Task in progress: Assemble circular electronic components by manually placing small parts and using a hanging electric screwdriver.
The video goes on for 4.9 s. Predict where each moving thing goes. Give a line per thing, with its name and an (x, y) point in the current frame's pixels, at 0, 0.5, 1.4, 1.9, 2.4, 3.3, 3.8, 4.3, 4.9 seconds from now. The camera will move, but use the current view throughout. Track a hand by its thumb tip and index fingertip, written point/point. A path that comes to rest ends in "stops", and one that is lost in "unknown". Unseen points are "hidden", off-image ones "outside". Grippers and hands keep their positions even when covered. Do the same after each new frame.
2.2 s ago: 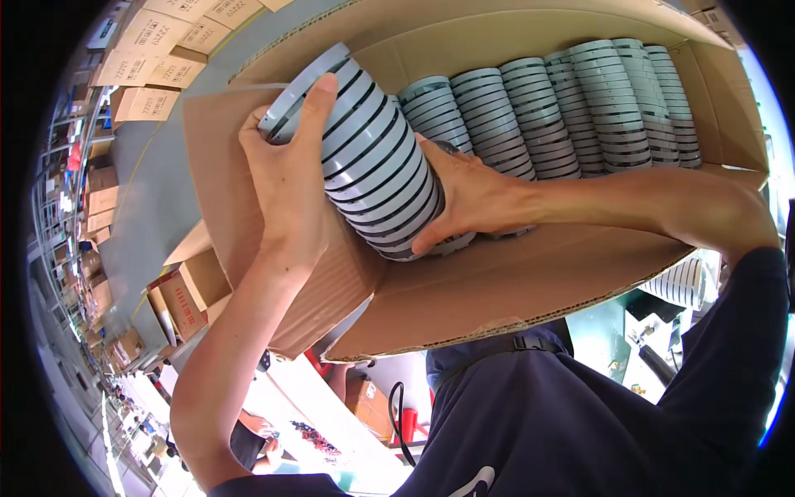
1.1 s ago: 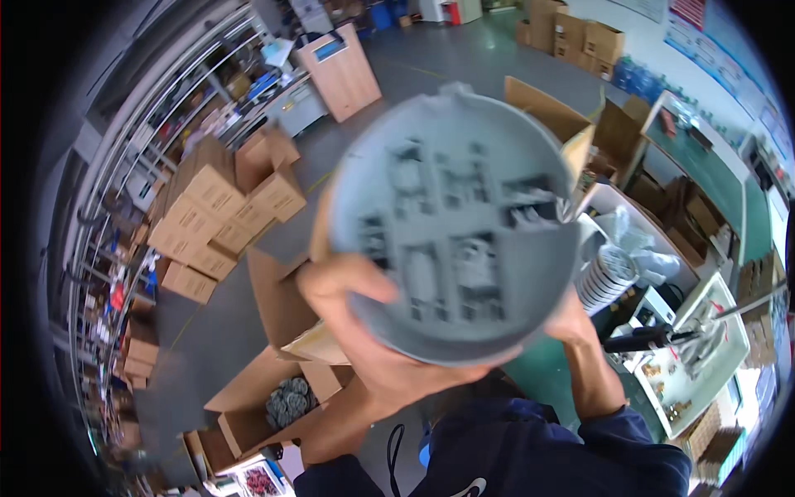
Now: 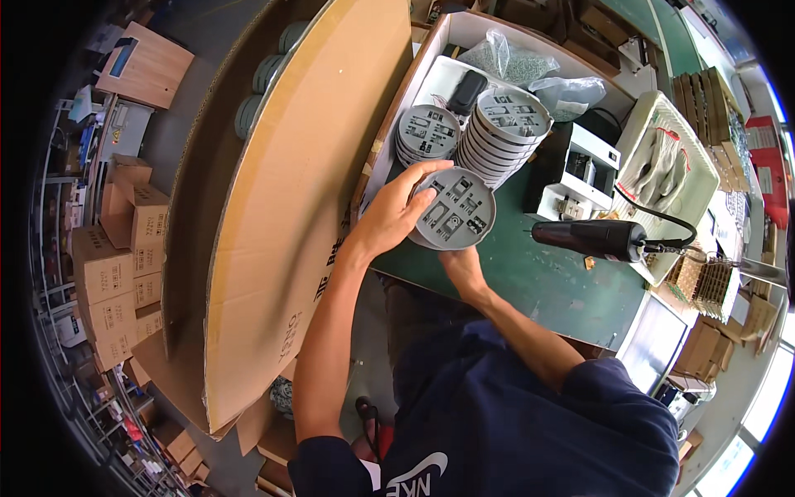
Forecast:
stack of grey round housings: (452, 211) (436, 200) (405, 184) stops
stack of grey round housings: (273, 135) (273, 135) (273, 135) (273, 135) (327, 135) (301, 152) (260, 190) (183, 234) (235, 258)
left hand: (434, 193)/(448, 166) (429, 190)/(433, 181) (424, 356)/(412, 292) (241, 154)/(231, 166) (269, 105)/(272, 105) (252, 152)/(269, 148) (217, 183)/(239, 183) (147, 242)/(179, 221) (424, 437)/(170, 382)
right hand: (435, 242)/(440, 223) (407, 232)/(412, 205) (423, 315)/(399, 297) (224, 132)/(239, 101) (326, 163)/(315, 95) (315, 174)/(269, 122) (297, 204)/(240, 162) (254, 213)/(172, 207) (393, 276)/(510, 217)

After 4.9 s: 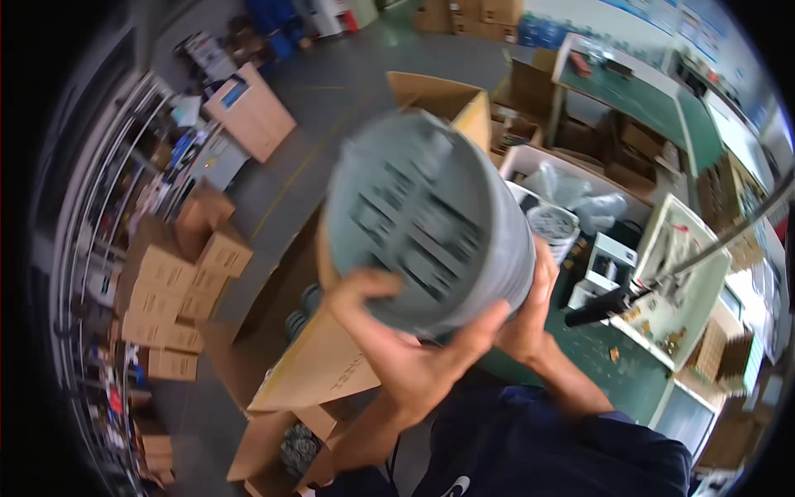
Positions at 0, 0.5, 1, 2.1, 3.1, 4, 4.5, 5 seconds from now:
stack of grey round housings: (432, 224) (519, 311) (536, 326) (528, 301) (520, 303) stops
grey round plastic housing: hidden hidden hidden (537, 300) (528, 293) (488, 313) (545, 358) (542, 354)
left hand: (487, 309)/(375, 256) (529, 337)/(509, 318) (531, 336)/(523, 321) (541, 329)/(540, 299) (529, 312)/(525, 287) (485, 343)/(489, 276) (539, 332)/(564, 340) (533, 322)/(566, 338)
right hand: (463, 307)/(531, 250) (504, 364)/(551, 327) (515, 365)/(547, 335) (495, 347)/(502, 335) (603, 353)/(618, 345) (620, 353)/(620, 351) (618, 350)/(627, 335) (612, 354)/(616, 339)

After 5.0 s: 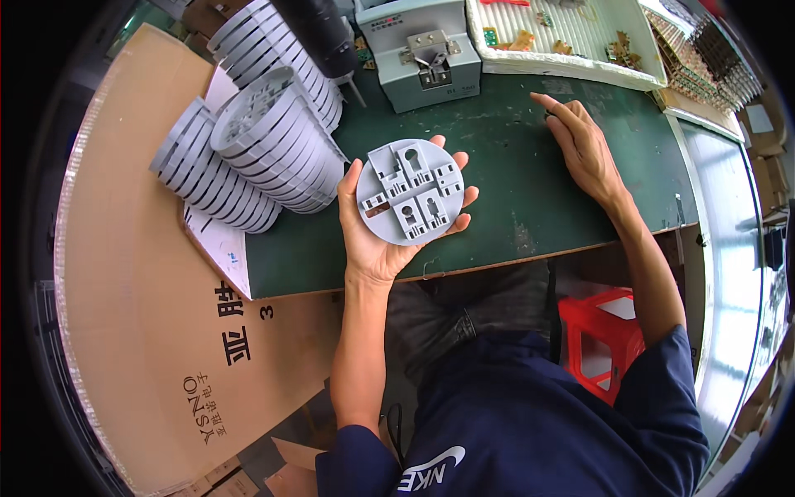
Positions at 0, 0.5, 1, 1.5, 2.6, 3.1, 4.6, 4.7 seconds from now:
grey round plastic housing: (410, 191) (411, 197) (459, 184) (442, 197) (442, 197) (442, 197) (447, 196) (449, 195)
small green and tan circuit board: (549, 116) (545, 121) (514, 125) (485, 153) (492, 182) (484, 186) (438, 167) (438, 167)
left hand: (348, 156)/(438, 138) (357, 160)/(441, 148) (491, 205)/(440, 134) (473, 222)/(411, 146) (467, 201)/(464, 182) (460, 196)/(457, 184) (479, 223)/(427, 168) (479, 222)/(427, 169)
right hand: (551, 120)/(537, 95) (545, 130)/(538, 101) (518, 142)/(510, 116) (499, 157)/(471, 138) (499, 199)/(479, 167) (493, 200)/(472, 168) (457, 164)/(440, 134) (422, 96)/(413, 44)

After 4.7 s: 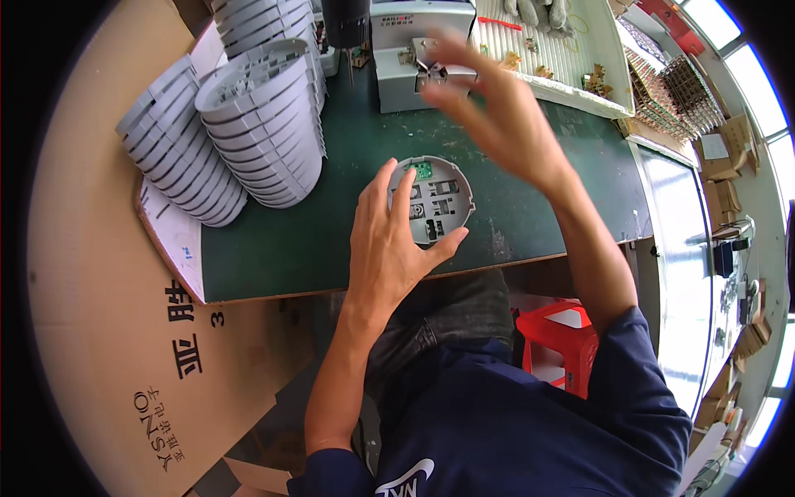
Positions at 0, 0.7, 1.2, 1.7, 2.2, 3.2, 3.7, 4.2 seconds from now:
black hanging electric screwdriver: (347, 22) (450, 4) (478, 50) (467, 68) (435, 67) outside stops
grey round plastic housing: (431, 200) (431, 200) (431, 200) (432, 201) (433, 202) (408, 202) (689, 224) (698, 320)
grey round plastic housing: (251, 76) (251, 76) (251, 76) (251, 76) (251, 76) (251, 65) (220, 50) (423, 193)
right hand: (427, 97)/(425, 46) outside (434, 6)/outside (417, 52)/(419, 9) (378, 86)/(397, 73) (406, 246)/(399, 180) (692, 216)/(689, 213) (600, 88)/(602, 67)

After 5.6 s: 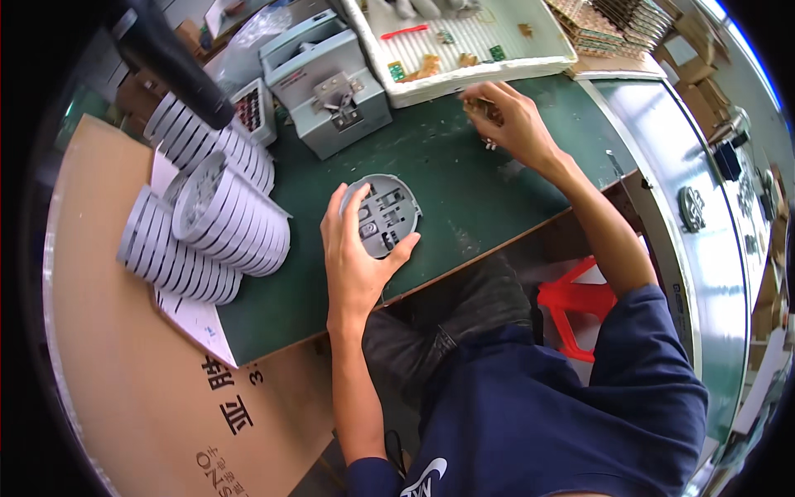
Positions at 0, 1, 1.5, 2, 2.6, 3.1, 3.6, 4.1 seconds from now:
grey round plastic housing: (381, 216) (351, 247) (338, 242) (333, 244) (338, 382) hidden hidden hidden
grey round plastic housing: (199, 195) (199, 195) (199, 195) (199, 195) (199, 195) (199, 195) (199, 195) (211, 178)
handful of small circuit boards: (484, 114) (460, 142) (491, 130) stops
small green and tan circuit board: hidden hidden (469, 115) (449, 131) (481, 125) (487, 114) (459, 140) (445, 132)
left hand: (410, 237)/(363, 188) (307, 258)/(356, 206) (272, 251)/(343, 198) (269, 252)/(344, 199) (297, 401)/(333, 349) outside (216, 244)/(172, 219) (239, 199)/(202, 183)
right hand: (472, 109)/(467, 90) (469, 146)/(450, 128) (470, 124)/(463, 108) (454, 141)/(447, 121) (472, 123)/(461, 112) (470, 119)/(464, 106) (459, 144)/(443, 124) (445, 147)/(438, 117)

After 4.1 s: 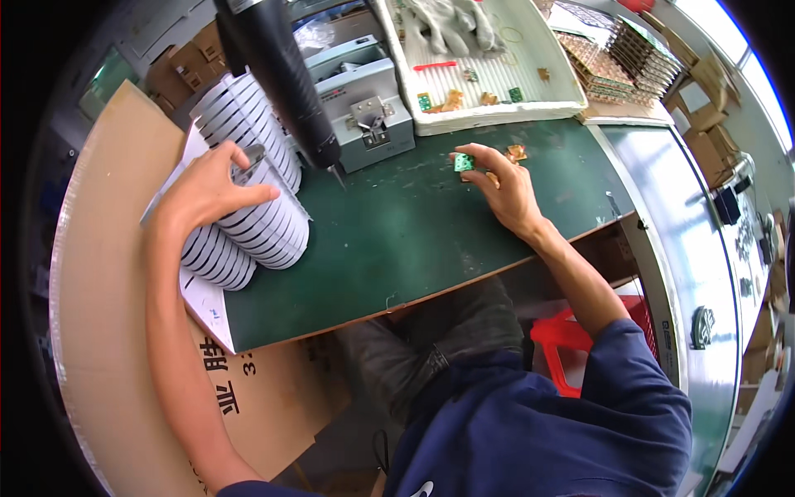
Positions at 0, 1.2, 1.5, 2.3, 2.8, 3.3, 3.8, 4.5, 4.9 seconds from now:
grey round plastic housing: (246, 170) (372, 245) (363, 239) (383, 226) (362, 228) (354, 244) (340, 436) hidden hidden
small green and tan circuit board: (463, 163) (452, 200) (448, 205) (458, 192) (455, 196) (452, 201) (471, 189) (460, 203) (459, 204)
left hand: (271, 194)/(235, 172) (386, 264)/(350, 208) (303, 236)/(370, 204) (355, 236)/(376, 205) (306, 229)/(366, 199) (294, 251)/(358, 210) (312, 453)/(332, 418) (257, 471)/(250, 425) (293, 196)/(243, 194)
right hand: (462, 177)/(459, 148) (457, 210)/(443, 193) (454, 217)/(442, 197) (459, 204)/(450, 185) (459, 206)/(452, 188) (456, 215)/(449, 195) (476, 197)/(467, 180) (467, 215)/(458, 193) (464, 216)/(456, 195)

